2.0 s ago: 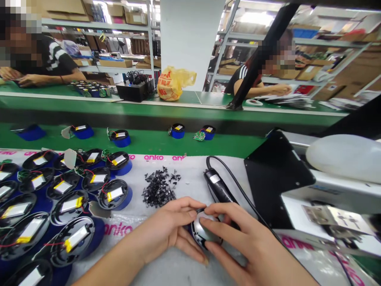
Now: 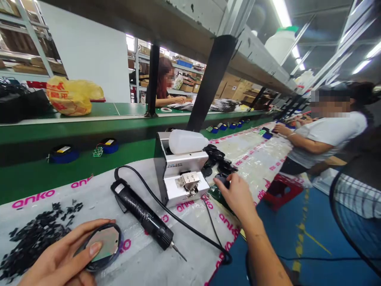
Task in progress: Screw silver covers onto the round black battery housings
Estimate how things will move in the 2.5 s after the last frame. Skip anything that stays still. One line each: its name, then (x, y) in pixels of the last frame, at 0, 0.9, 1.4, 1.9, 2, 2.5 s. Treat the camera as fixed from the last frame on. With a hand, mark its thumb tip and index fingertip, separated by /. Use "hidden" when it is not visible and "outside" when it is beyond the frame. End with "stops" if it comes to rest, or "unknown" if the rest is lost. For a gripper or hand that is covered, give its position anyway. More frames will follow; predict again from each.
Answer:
round black and blue battery housing: hidden (97, 268) (98, 268) (71, 278) (71, 281) (70, 285)
round glossy black cover: (222, 181) (177, 217) (125, 259) (112, 263) (113, 262) (94, 272)

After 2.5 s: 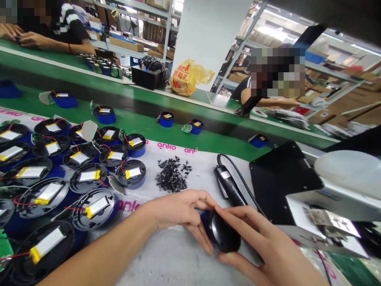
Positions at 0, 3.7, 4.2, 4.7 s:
round black and blue battery housing: (211, 227) hidden (221, 230) (219, 237)
round glossy black cover: (224, 232) hidden (226, 234) (229, 245)

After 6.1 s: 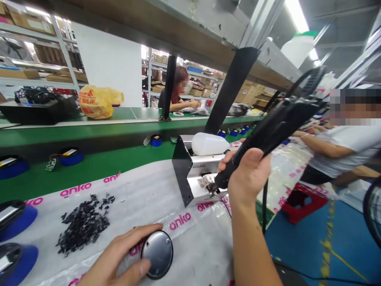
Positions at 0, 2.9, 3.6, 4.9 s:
round black and blue battery housing: (153, 254) outside outside outside
round glossy black cover: (157, 254) outside outside outside
black electric screwdriver: (265, 139) (130, 189) (139, 190) (139, 190)
small black plastic piece: hidden hidden (106, 203) (105, 220)
left hand: (150, 261)/(155, 226) outside (114, 189)/(110, 187) (106, 219)/(106, 215)
right hand: (261, 144)/(247, 146) (134, 203)/(134, 171) (116, 209)/(129, 206) (120, 219)/(114, 216)

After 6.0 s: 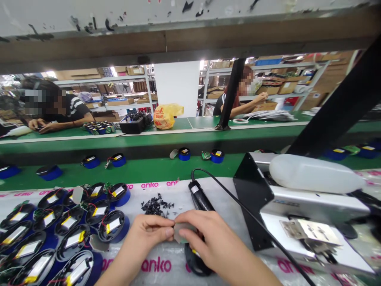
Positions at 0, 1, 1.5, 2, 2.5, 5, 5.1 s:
round black and blue battery housing: (198, 259) (198, 271) (201, 268) (199, 267) (196, 266) (199, 269) (200, 273)
silver-backed circuit board: (184, 232) (216, 267) (214, 272) (212, 278) (200, 267) (205, 271) (205, 272)
left hand: (178, 230)/(174, 224) outside/(213, 255) (200, 267)/(205, 244) (209, 259)/(210, 248) (199, 268)/(205, 248) (212, 268)/(207, 250) (212, 272)/(206, 254)
right hand: (181, 231)/(170, 227) (210, 285)/(208, 247) unknown

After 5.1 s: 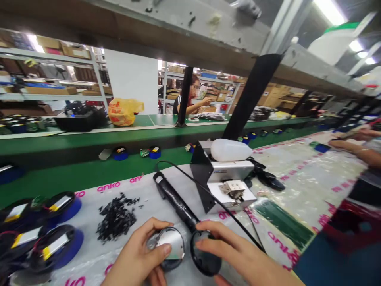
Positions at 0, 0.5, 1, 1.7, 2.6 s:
round black and blue battery housing: (167, 248) (167, 248) (167, 248) (168, 251) (153, 253)
round glossy black cover: (206, 252) (194, 251) (192, 234) (193, 256) (169, 250)
left hand: (176, 239)/(171, 231) (175, 243)/(170, 233) (174, 241)/(169, 232) (176, 247)/(164, 237) (154, 243)/(161, 233)
right hand: (226, 275)/(198, 252) (186, 267)/(175, 239) (194, 266)/(184, 258) (199, 264)/(185, 247) (178, 263)/(157, 237)

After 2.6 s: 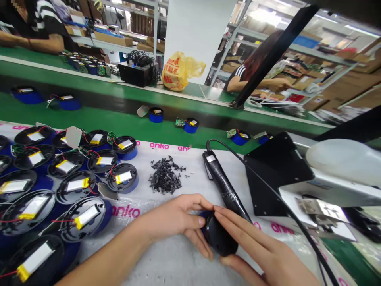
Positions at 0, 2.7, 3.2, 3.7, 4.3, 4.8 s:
round black and blue battery housing: (210, 229) (223, 233) (226, 236) (224, 235) (225, 240) (225, 246)
round glossy black cover: (222, 233) (229, 237) (232, 239) (229, 237) (236, 245) (234, 250)
left hand: (219, 224)/(214, 213) (241, 234)/(234, 227) (241, 238)/(239, 238) (232, 232)/(234, 217) outside/(236, 229) outside/(241, 239)

